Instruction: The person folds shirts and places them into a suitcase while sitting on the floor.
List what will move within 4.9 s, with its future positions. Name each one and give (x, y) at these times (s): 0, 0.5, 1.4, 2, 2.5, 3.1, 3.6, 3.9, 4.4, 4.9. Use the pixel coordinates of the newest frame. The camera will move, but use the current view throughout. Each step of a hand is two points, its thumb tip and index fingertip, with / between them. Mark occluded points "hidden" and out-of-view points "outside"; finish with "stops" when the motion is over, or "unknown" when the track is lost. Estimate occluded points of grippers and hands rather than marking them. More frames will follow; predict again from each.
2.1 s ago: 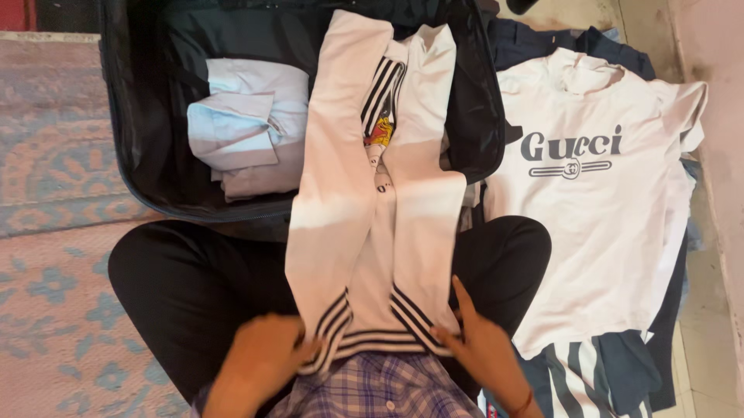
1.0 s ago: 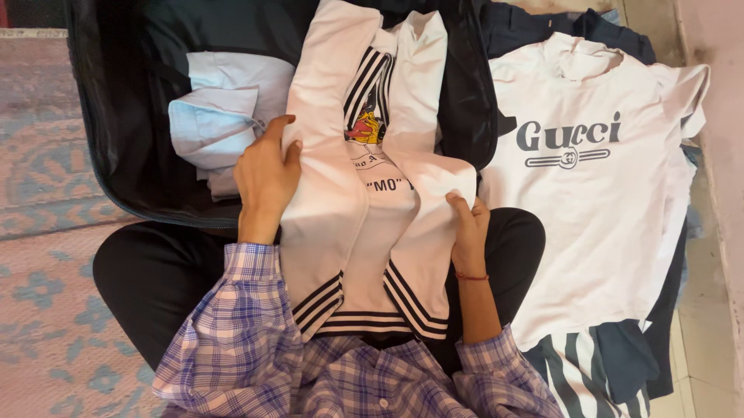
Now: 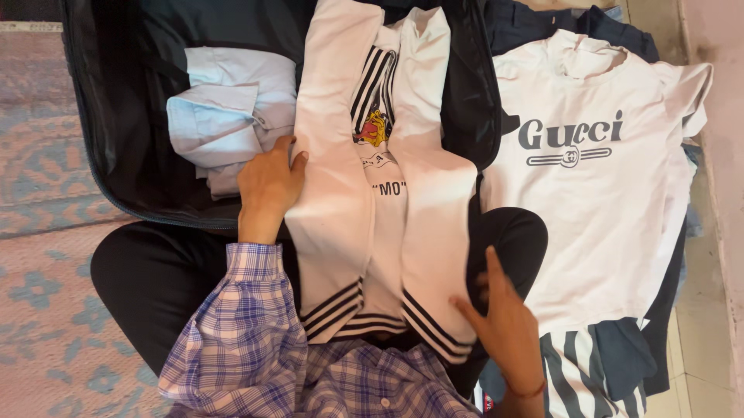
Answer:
white graphic T-shirt with black striped trim: (377, 176) (371, 179) (374, 184) (370, 183) (366, 183) (369, 182) (363, 180) stops
left hand: (305, 156)/(292, 139) (306, 159)/(296, 137) (367, 286)/(353, 248) (247, 313)/(249, 284) (180, 296)/(167, 291) (332, 128)/(316, 116) (232, 98)/(215, 104) (218, 112)/(207, 105) (202, 255)/(178, 242) (178, 172)/(174, 149)
right hand: (450, 301)/(489, 251) (341, 217)/(351, 186) (357, 227)/(357, 193) (358, 223)/(367, 187) (355, 225)/(359, 192) stops

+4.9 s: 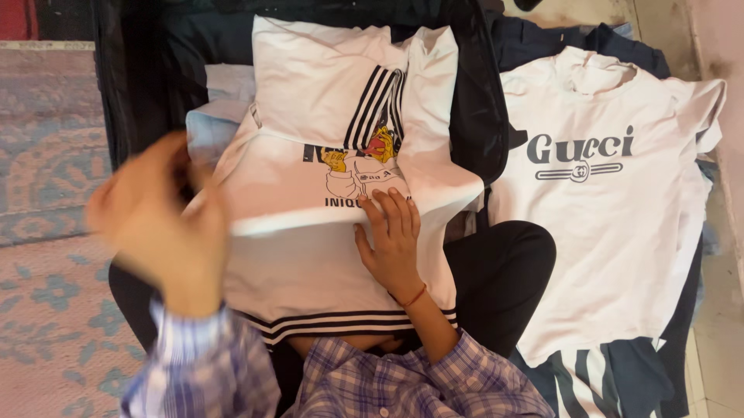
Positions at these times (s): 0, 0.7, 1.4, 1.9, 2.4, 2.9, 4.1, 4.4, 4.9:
white graphic T-shirt with black striped trim: (363, 189) (355, 182) (328, 185) (318, 181) (313, 183) (310, 187) stops
left hand: (191, 176)/(188, 155) (231, 75)/(230, 64) (231, 98)/(199, 66) (205, 265)/(159, 251) (145, 342)/(159, 341) (190, 282)/(186, 255) (372, 158)/(377, 137) (372, 148)/(382, 127) (359, 168)/(366, 149)
right hand: (359, 227)/(362, 199) (362, 229)/(366, 201) (362, 233)/(366, 198) (395, 215)/(451, 191) (403, 211)/(452, 184) (400, 220)/(457, 188) (363, 248)/(371, 224) (433, 245)/(440, 233) (518, 253)/(515, 224)

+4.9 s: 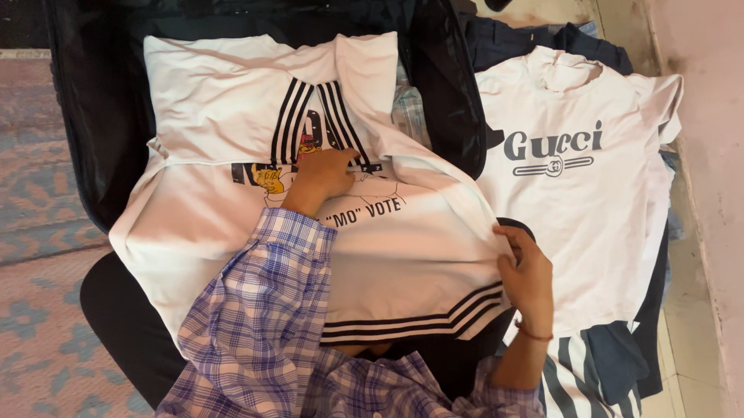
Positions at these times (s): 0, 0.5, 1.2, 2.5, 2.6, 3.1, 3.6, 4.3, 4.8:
white graphic T-shirt with black striped trim: (302, 200) (301, 200) (304, 207) (308, 207) (308, 207) (310, 205) (313, 207) (318, 201) (312, 198)
left hand: (347, 176)/(353, 156) (344, 176)/(351, 156) (338, 174)/(344, 155) (338, 173)/(342, 144) (337, 174)/(344, 143) (336, 172)/(345, 141) (337, 139)/(339, 128) (307, 145)/(280, 132) (270, 125)/(281, 103)
right hand: (507, 256)/(503, 228) (502, 221)/(514, 190) (366, 134)/(354, 132) (388, 97)/(389, 80) (394, 96)/(397, 85) (412, 124)/(434, 116) (350, 130)/(343, 106) (357, 172)/(334, 122) (352, 151)/(330, 117)

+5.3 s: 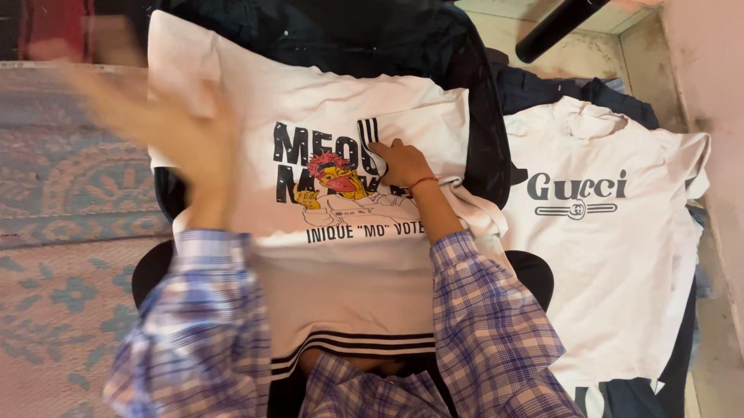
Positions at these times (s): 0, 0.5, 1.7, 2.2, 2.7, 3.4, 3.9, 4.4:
left hand: (195, 90)/(111, 76) (322, 177)/(314, 139) (321, 173)/(313, 139) (323, 174)/(314, 140) (327, 175)/(317, 142) (328, 176)/(317, 140) (329, 175)/(319, 143) (242, 261)/(171, 247)
right hand: (385, 185)/(371, 145) (388, 182)/(371, 145) (382, 190)/(377, 166) (502, 93)/(509, 93) (435, 110)/(462, 82) (377, 148)/(381, 106) (372, 164)/(376, 112) (368, 168)/(372, 115)

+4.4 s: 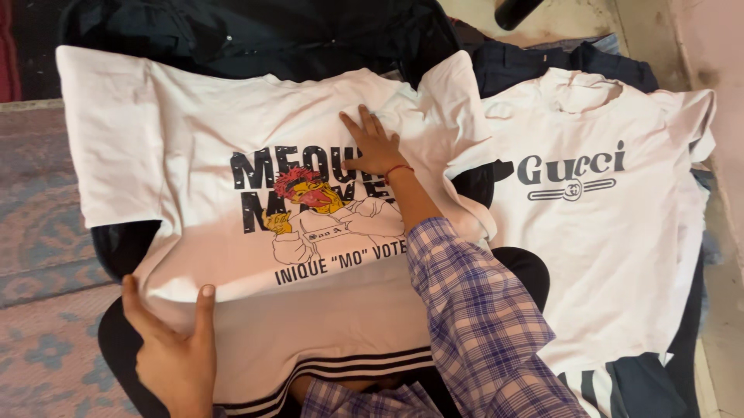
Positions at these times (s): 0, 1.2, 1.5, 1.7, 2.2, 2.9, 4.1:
white graphic T-shirt with black striped trim: (312, 235) (374, 239) (378, 236) (381, 235) (399, 239) (412, 240) (407, 233)
left hand: (209, 295)/(130, 289) (296, 263)/(277, 246) (203, 230)/(146, 222) (180, 241)/(156, 237) (370, 300)/(385, 272) (324, 207)/(316, 165) (359, 185)/(359, 139)
right hand: (345, 171)/(343, 115) (334, 246)/(331, 240) (342, 250)/(332, 247) (345, 243)/(332, 240) (367, 201)/(340, 192) (406, 219)/(390, 212) (399, 246)/(391, 231)

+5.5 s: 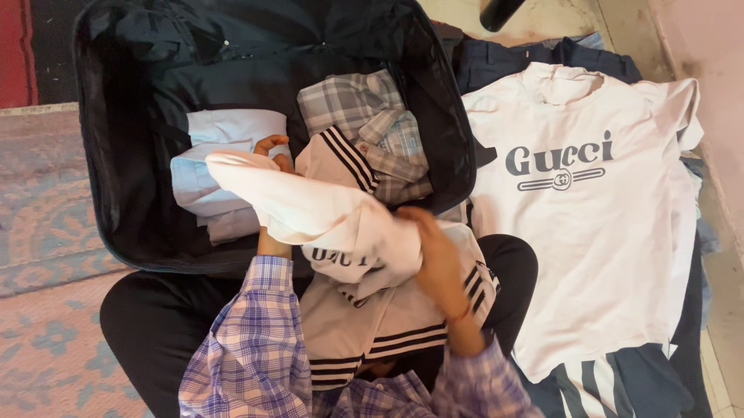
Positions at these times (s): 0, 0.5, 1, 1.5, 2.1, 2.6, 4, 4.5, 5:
white graphic T-shirt with black striped trim: (370, 258) (370, 291) (370, 307) (386, 321) outside (598, 350) (576, 187) (550, 191) (556, 209)
left hand: (311, 159)/(291, 134) (349, 287)/(347, 263) (348, 305)/(346, 289) (420, 340)/(422, 324) outside (572, 232)/(570, 226) (526, 0)/(499, 24) (499, 177)/(502, 150) (540, 232)/(493, 215)
right hand: (407, 248)/(404, 224) (377, 296)/(394, 258) (377, 288)/(384, 259) (381, 317)/(389, 277) (663, 383)/(663, 362) outside outside (607, 177)/(654, 157) (593, 291)/(610, 284)

